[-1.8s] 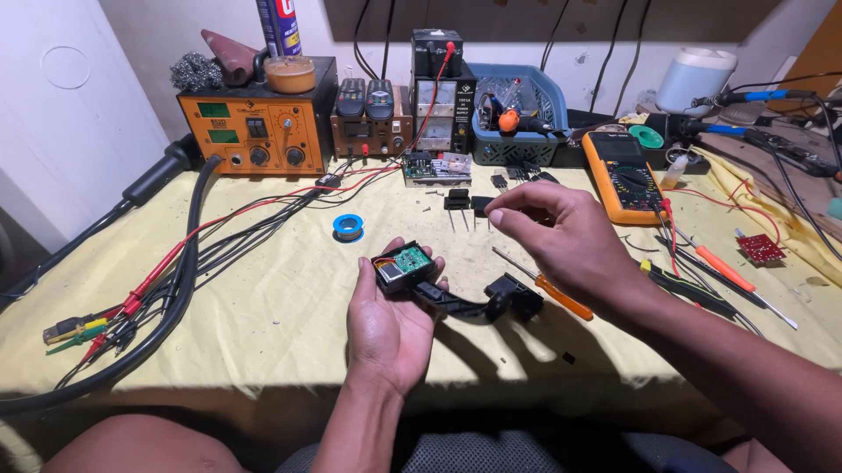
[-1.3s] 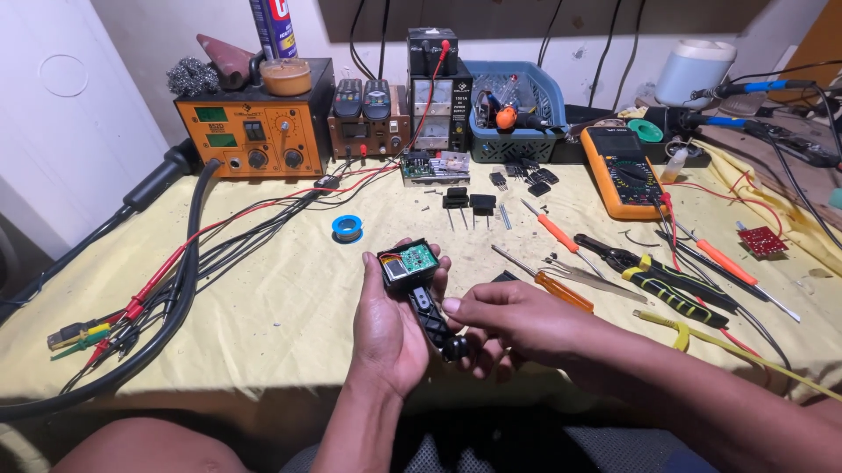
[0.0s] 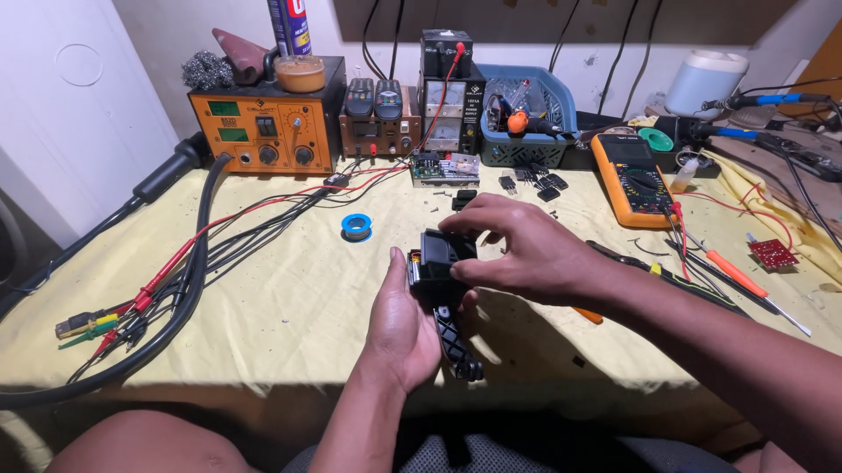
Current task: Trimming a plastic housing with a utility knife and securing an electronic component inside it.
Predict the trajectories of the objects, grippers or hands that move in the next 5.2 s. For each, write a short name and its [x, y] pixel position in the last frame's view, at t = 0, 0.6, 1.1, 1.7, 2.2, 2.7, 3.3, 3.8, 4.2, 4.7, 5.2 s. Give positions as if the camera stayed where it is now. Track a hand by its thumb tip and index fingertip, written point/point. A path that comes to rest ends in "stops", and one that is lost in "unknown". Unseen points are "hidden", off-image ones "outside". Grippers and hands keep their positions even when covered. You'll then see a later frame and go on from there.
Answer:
black plastic housing with circuit board and mounting arm: [437, 297] [441, 301] [443, 302] [448, 290] [451, 294] [463, 279] [469, 282] [460, 274] [457, 275] [457, 278] [477, 268]
black plastic housing cover: [439, 255] [436, 266] [438, 261] [447, 260] [455, 262] [469, 246] [471, 251] [468, 241] [473, 239] [471, 246] [480, 239]
left hand: [392, 244]/[451, 248] [395, 243]/[451, 238] [448, 264]/[446, 253] [453, 264]/[454, 228] [442, 249]/[438, 254] [469, 232]/[468, 239] [474, 244]/[473, 268] [464, 232]/[456, 242] [464, 233]/[451, 230] [459, 238]/[454, 238] [473, 257]/[467, 235]
right hand: [455, 269]/[440, 227] [449, 282]/[433, 243] [450, 287]/[432, 240] [462, 264]/[464, 274] [467, 262]/[474, 269] [478, 241]/[477, 254] [479, 244]/[487, 257] [480, 230]/[480, 240] [484, 227]/[483, 229] [482, 244]/[484, 247] [492, 239]/[487, 247]

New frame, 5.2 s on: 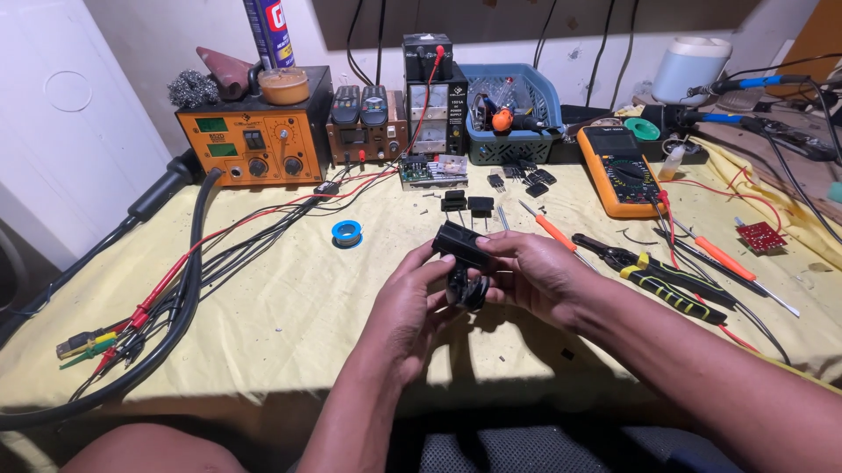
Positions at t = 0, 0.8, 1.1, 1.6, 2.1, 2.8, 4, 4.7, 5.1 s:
black plastic housing with circuit board and mounting arm: [463, 269] [454, 279] [452, 275] [450, 276] [450, 277] [448, 278] [435, 270] [446, 274] [435, 265]
black plastic housing cover: [462, 242] [466, 249] [464, 247] [462, 247] [462, 247] [460, 248] [431, 239] [461, 248] [431, 234]
left hand: [456, 259]/[452, 238] [468, 300]/[454, 263] [468, 297]/[460, 264] [468, 298]/[462, 267] [469, 298]/[462, 267] [468, 298]/[463, 269] [456, 276]/[444, 269] [461, 297]/[445, 258] [460, 269]/[447, 259]
right hand: [477, 241]/[473, 248] [466, 273]/[468, 229] [463, 274]/[470, 235] [462, 273]/[466, 239] [463, 274]/[466, 239] [462, 275]/[466, 241] [487, 290]/[487, 209] [493, 299]/[496, 224] [494, 296]/[495, 229]

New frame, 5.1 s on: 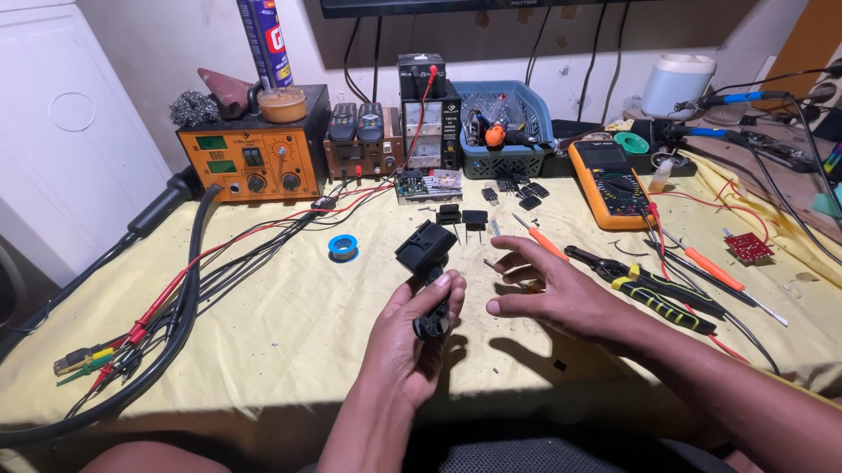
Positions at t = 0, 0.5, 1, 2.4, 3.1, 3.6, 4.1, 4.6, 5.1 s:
black plastic housing with circuit board and mounting arm: [429, 276] [436, 278] [436, 284] [453, 279] [454, 285] [453, 277] [447, 272] [455, 281] [440, 275]
black plastic housing cover: [425, 246] [432, 249] [450, 257] [457, 250] [460, 257] [450, 249] [445, 241] [467, 244] [422, 243]
left hand: [453, 280]/[441, 270] [459, 278]/[447, 279] [448, 304]/[429, 272] [473, 292]/[466, 272] [470, 302]/[461, 277] [471, 288]/[460, 271] [461, 285]/[439, 249] [463, 286]/[444, 240] [456, 279]/[454, 273]
right hand: [487, 306]/[487, 240] [491, 304]/[486, 252] [489, 311]/[485, 257] [488, 278]/[471, 219] [469, 281]/[461, 239] [466, 276]/[456, 228] [470, 297]/[474, 293] [452, 336]/[452, 339] [458, 320]/[473, 324]

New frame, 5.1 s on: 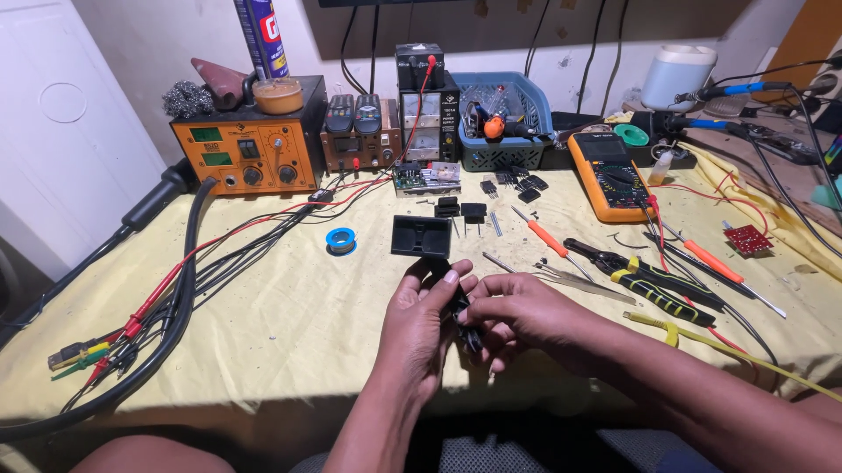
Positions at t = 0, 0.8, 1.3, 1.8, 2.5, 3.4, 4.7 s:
black plastic housing with circuit board and mounting arm: [439, 268] [448, 270] [449, 260] [454, 257] [447, 258] [456, 257] [440, 267]
black plastic housing cover: [421, 236] [408, 268] [419, 230] [469, 225] [435, 220] [467, 226] [419, 236]
left hand: [456, 272]/[453, 266] [482, 285]/[480, 278] [474, 281]/[469, 261] [467, 267]/[472, 265] [465, 281]/[473, 273] [463, 277]/[467, 263] [460, 290]/[453, 295]
right hand: [458, 313]/[472, 318] [488, 285]/[502, 286] [480, 286]/[487, 296] [466, 298]/[465, 298] [463, 301]/[470, 307] [465, 301]/[461, 297] [467, 306]/[471, 312]

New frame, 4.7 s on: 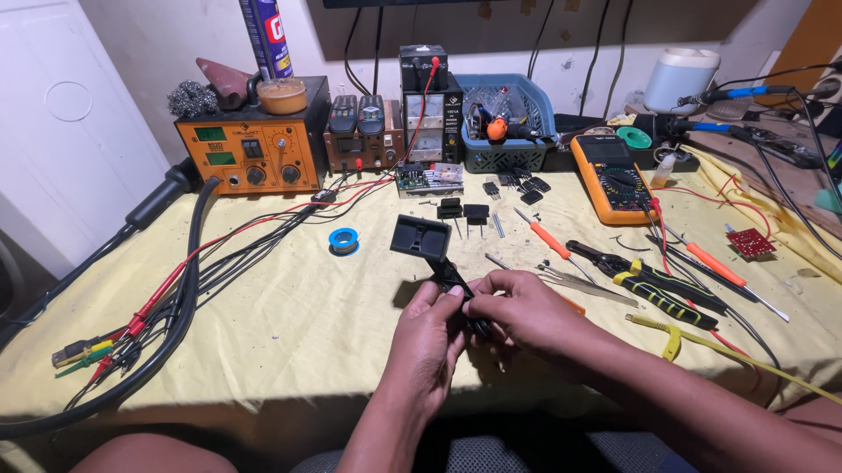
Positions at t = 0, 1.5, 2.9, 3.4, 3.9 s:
black plastic housing with circuit board and mounting arm: [442, 268] [442, 270] [440, 269] [441, 269] [461, 274]
black plastic housing cover: [421, 236] [423, 241] [422, 242] [435, 240] [464, 245]
left hand: [462, 291]/[454, 296] [464, 293]/[461, 294] [461, 293]/[441, 275] [446, 278]/[454, 293] [467, 286]/[479, 292]
right hand: [469, 307]/[473, 313] [468, 311]/[470, 318] [463, 308]/[476, 317] [481, 259]/[494, 249] [472, 272]/[466, 230]

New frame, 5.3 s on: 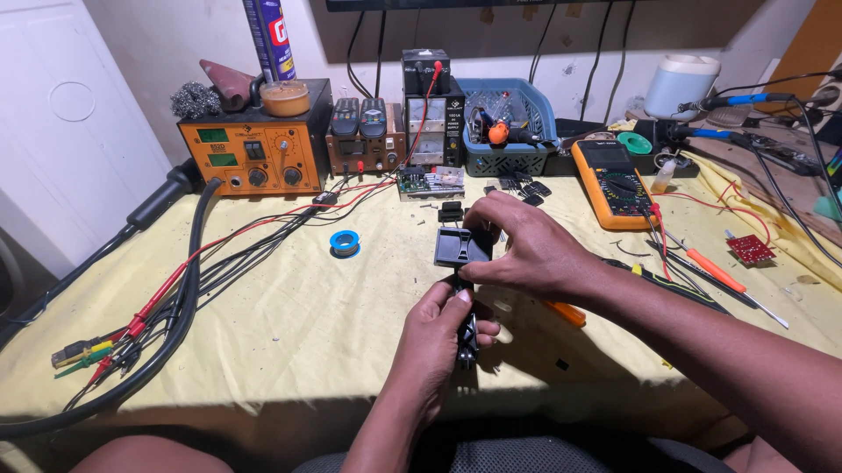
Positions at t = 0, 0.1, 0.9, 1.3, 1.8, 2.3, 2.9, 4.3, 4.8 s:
left hand: [468, 289]/[483, 281] [468, 288]/[484, 282] [469, 289]/[484, 283] [468, 289]/[483, 280] [467, 289]/[480, 281] [467, 289]/[481, 284] [468, 288]/[475, 301] [467, 292]/[467, 312] [459, 308]/[468, 297]
right hand: [468, 270]/[471, 236] [467, 271]/[470, 236] [467, 271]/[469, 235] [467, 271]/[467, 233] [472, 271]/[459, 226] [478, 269]/[465, 224] [492, 237]/[499, 259] [528, 214]/[527, 269] [488, 267]/[502, 330]

